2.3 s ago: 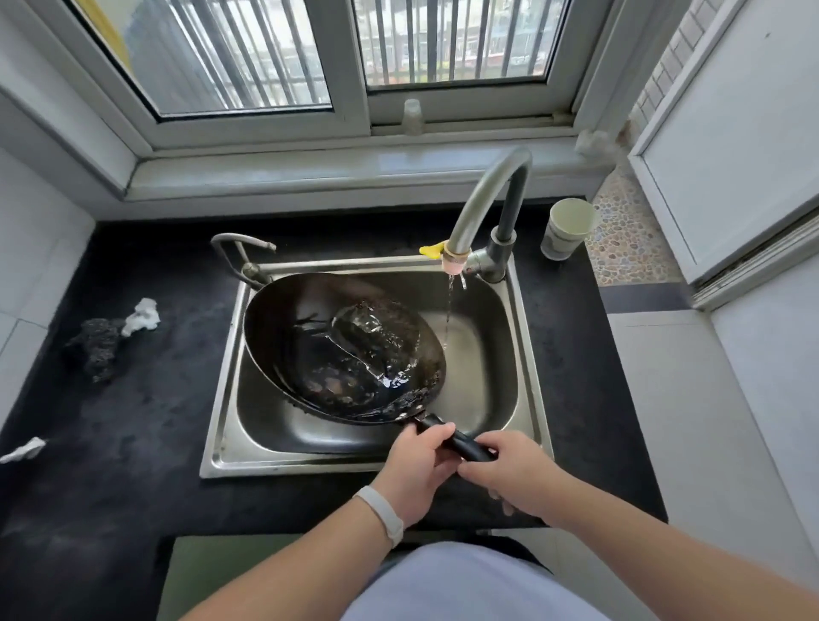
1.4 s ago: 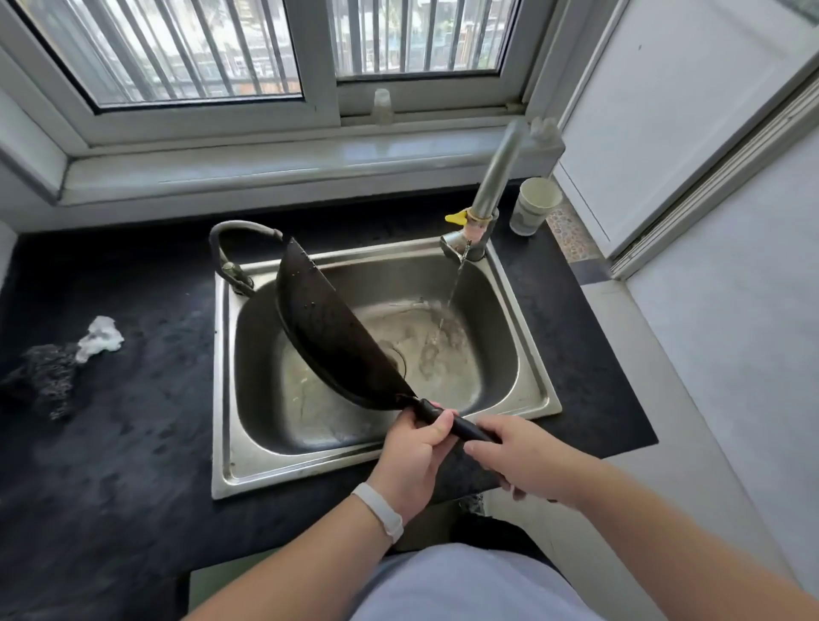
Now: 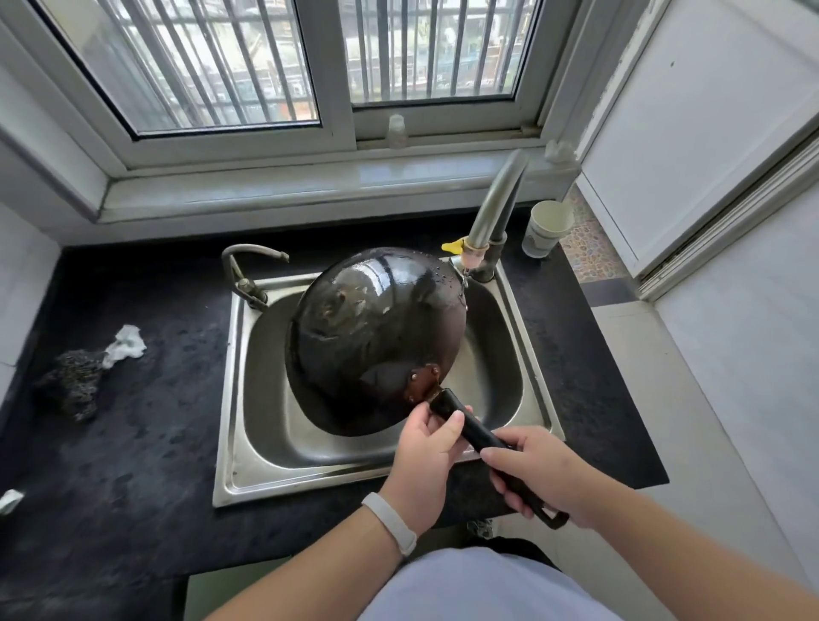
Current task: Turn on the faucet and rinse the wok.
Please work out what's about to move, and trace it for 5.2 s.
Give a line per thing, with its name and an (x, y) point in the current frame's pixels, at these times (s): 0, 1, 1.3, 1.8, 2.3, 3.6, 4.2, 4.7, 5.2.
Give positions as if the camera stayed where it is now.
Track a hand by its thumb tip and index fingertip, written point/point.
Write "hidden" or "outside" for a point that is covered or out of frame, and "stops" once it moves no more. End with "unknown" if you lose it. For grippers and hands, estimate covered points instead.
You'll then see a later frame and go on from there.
dark wok with black handle: (376, 342) (395, 366) (410, 376) (438, 367) (428, 357) (432, 328) (450, 317) (450, 320) (449, 326)
left hand: (458, 415)/(458, 402) (478, 440)/(480, 427) (484, 454)/(481, 440) (498, 453)/(504, 442) (491, 436)/(496, 430) (507, 373)/(501, 373) (518, 374)/(507, 378) (524, 384)/(509, 381) (535, 398)/(512, 390)
right hand: (481, 457)/(485, 470) (504, 484)/(496, 491) (504, 502)/(504, 515) (514, 504)/(502, 510) (509, 478)/(495, 487) (534, 399)/(514, 412) (541, 401)/(517, 414) (529, 417)/(527, 433) (534, 436)/(530, 409)

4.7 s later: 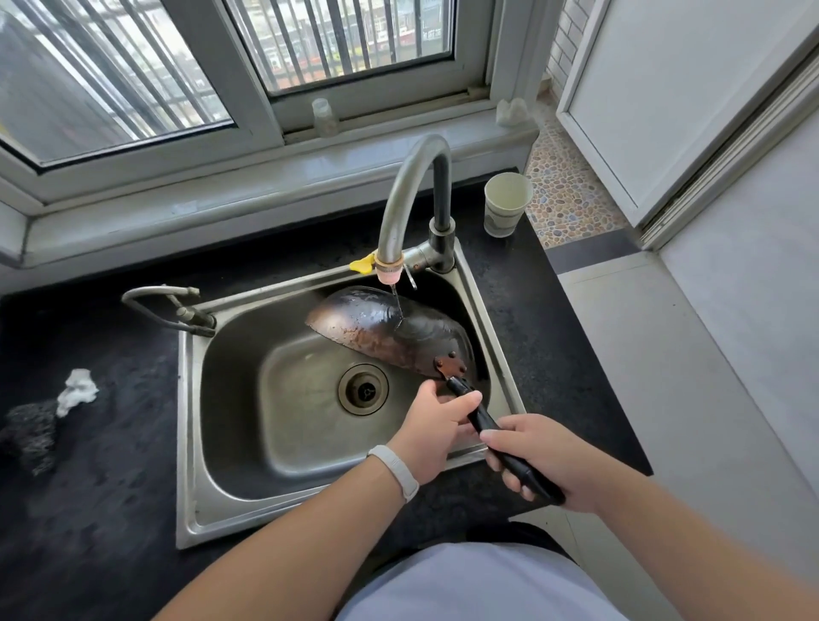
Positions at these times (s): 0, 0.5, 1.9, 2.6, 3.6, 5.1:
dark wok with black handle: (392, 333) (392, 338) (382, 346) (358, 351) (399, 350) (384, 348)
left hand: (479, 393)/(465, 389) (491, 407)/(471, 397) (485, 425)/(463, 382) (465, 428)/(444, 400) (503, 451)/(483, 415) (494, 418)/(470, 384)
right hand: (479, 436)/(480, 451) (488, 452)/(484, 422) (498, 482)/(478, 425) (480, 480)/(459, 425) (519, 516)/(502, 458) (518, 476)/(483, 436)

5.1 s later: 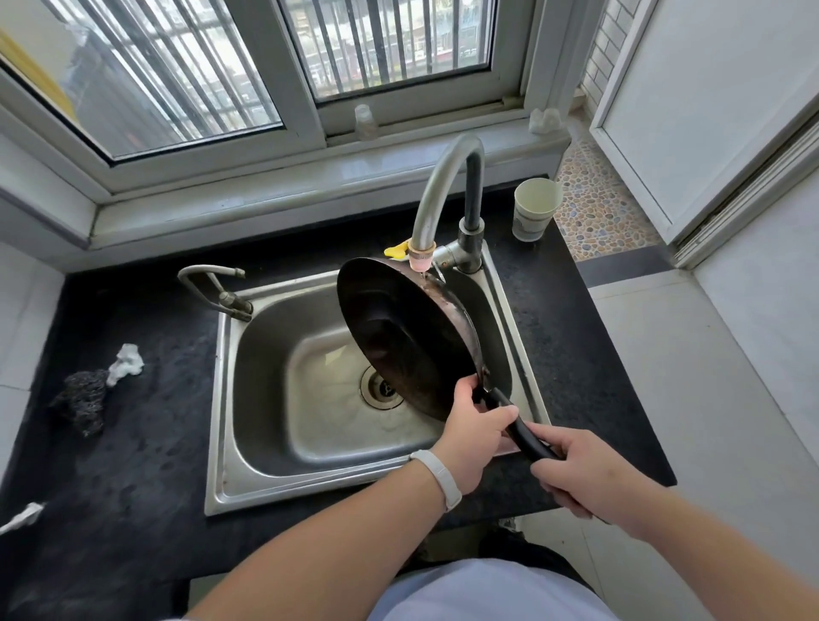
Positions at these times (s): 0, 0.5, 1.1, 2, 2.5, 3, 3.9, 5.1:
dark wok with black handle: (411, 337) (404, 353) (394, 374) (417, 394) (480, 396) (491, 391) (458, 405) (422, 347)
left hand: (514, 412)/(492, 378) (514, 438)/(491, 407) (465, 425)/(484, 444) (491, 483)/(512, 489) (549, 503)/(569, 506) (561, 504)/(579, 505) (523, 524)/(551, 517) (517, 451)/(507, 439)
right hand: (536, 468)/(502, 426) (544, 505)/(508, 444) (487, 520)/(498, 521) (500, 589)/(509, 598) (559, 620)/(572, 613) (558, 613)/outside outside (522, 551)/(508, 526)

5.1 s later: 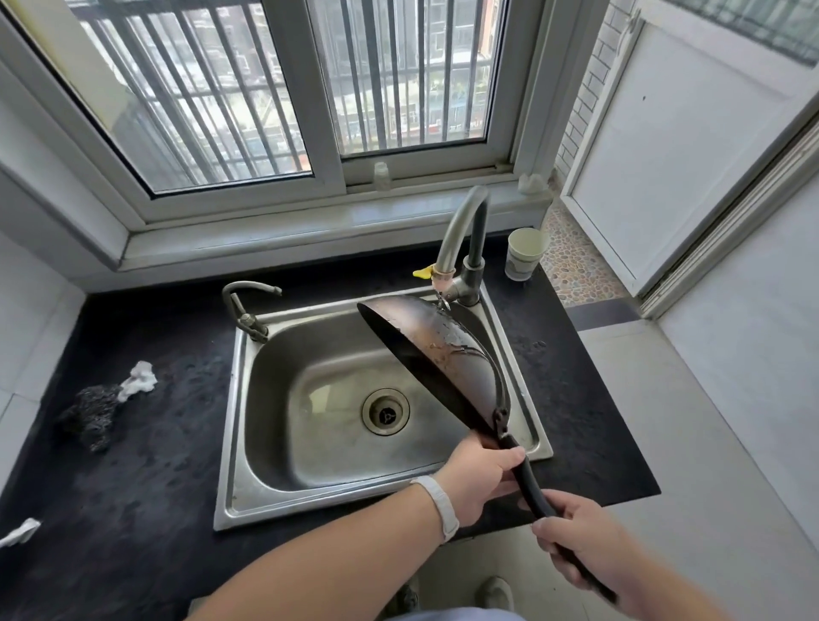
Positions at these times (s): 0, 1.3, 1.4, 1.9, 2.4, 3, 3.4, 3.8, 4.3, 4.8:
dark wok with black handle: (436, 360) (444, 357) (444, 357) (441, 360) (426, 367) (389, 399) (364, 414) (354, 405) (377, 400) (346, 429)
left hand: (523, 452)/(513, 442) (533, 449)/(512, 439) (534, 449)/(512, 440) (533, 451)/(511, 441) (522, 454)/(505, 446) (495, 468)/(488, 467) (466, 471)/(460, 467) (464, 471)/(454, 469) (479, 468)/(484, 469) (462, 492)/(451, 500)
right hand: (532, 541)/(517, 522) (546, 521)/(523, 488) (547, 522)/(524, 486) (549, 521)/(524, 489) (543, 522)/(517, 490) (522, 538)/(503, 521) (496, 544)/(489, 537) (494, 549)/(483, 543) (510, 559)/(513, 566) (484, 567)/(487, 577)

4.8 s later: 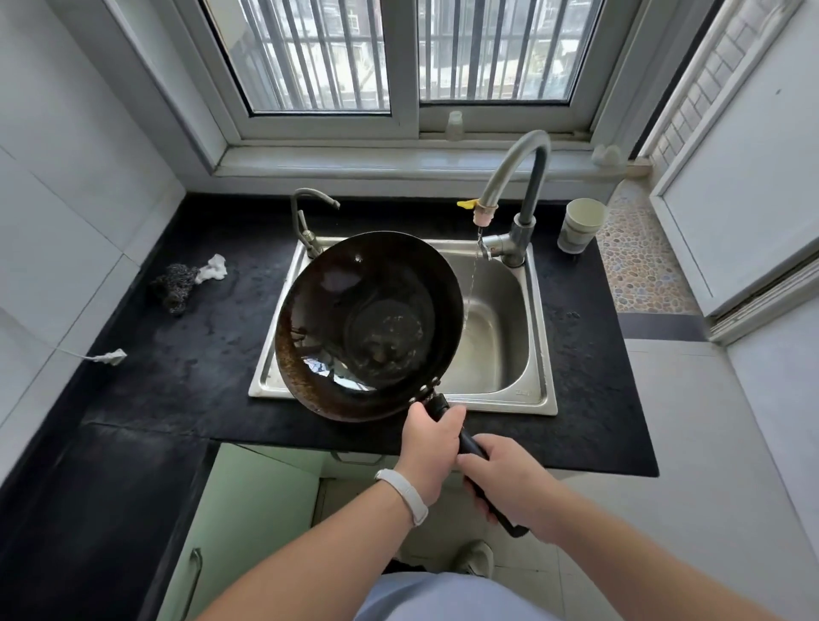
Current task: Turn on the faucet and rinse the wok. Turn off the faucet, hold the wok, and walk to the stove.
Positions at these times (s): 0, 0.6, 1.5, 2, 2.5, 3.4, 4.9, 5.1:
dark wok with black handle: (370, 327) (335, 308) (337, 294) (342, 292) (345, 292) (290, 306) outside outside
left hand: (459, 408)/(448, 414) (414, 406)/(404, 404) (396, 406)/(385, 402) (410, 395)/(398, 395) (417, 389)/(404, 388) (389, 387)/(378, 388) outside outside
right hand: (461, 465)/(462, 474) (399, 455)/(400, 468) (469, 348)/(478, 335) (486, 288)/(478, 258) (508, 285)/(492, 255) (399, 430)/(393, 408) outside outside

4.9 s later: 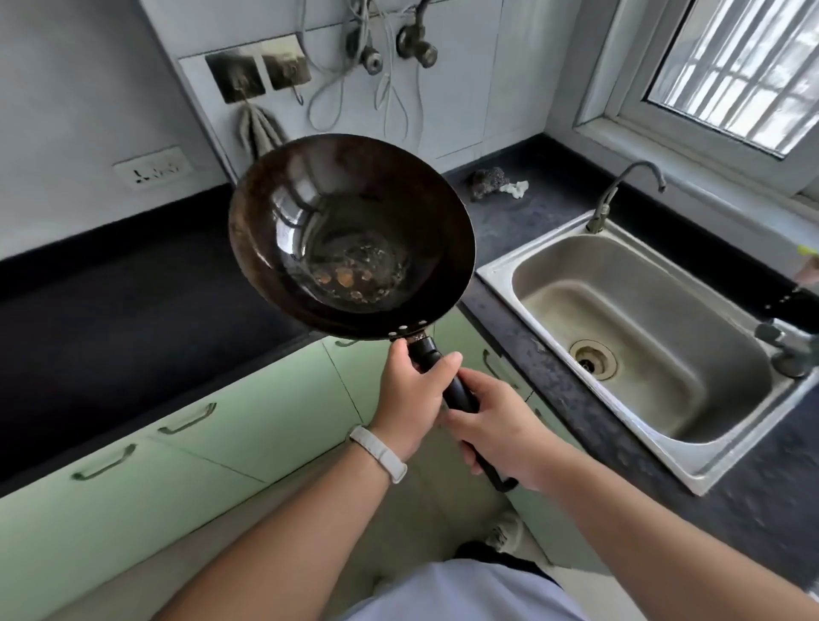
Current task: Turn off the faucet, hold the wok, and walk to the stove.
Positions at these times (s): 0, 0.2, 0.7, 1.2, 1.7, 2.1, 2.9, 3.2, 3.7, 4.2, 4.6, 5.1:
dark wok with black handle: (353, 238) (265, 269) outside outside outside outside hidden hidden hidden hidden hidden hidden
left hand: (457, 355)/(435, 352) (392, 387)/(375, 374) (204, 443)/(194, 435) (71, 432)/(61, 447) outside outside outside unknown
right hand: (446, 417)/(426, 391) (381, 455)/(364, 437) (222, 519)/(187, 504) (102, 485)/(90, 486) outside outside unknown

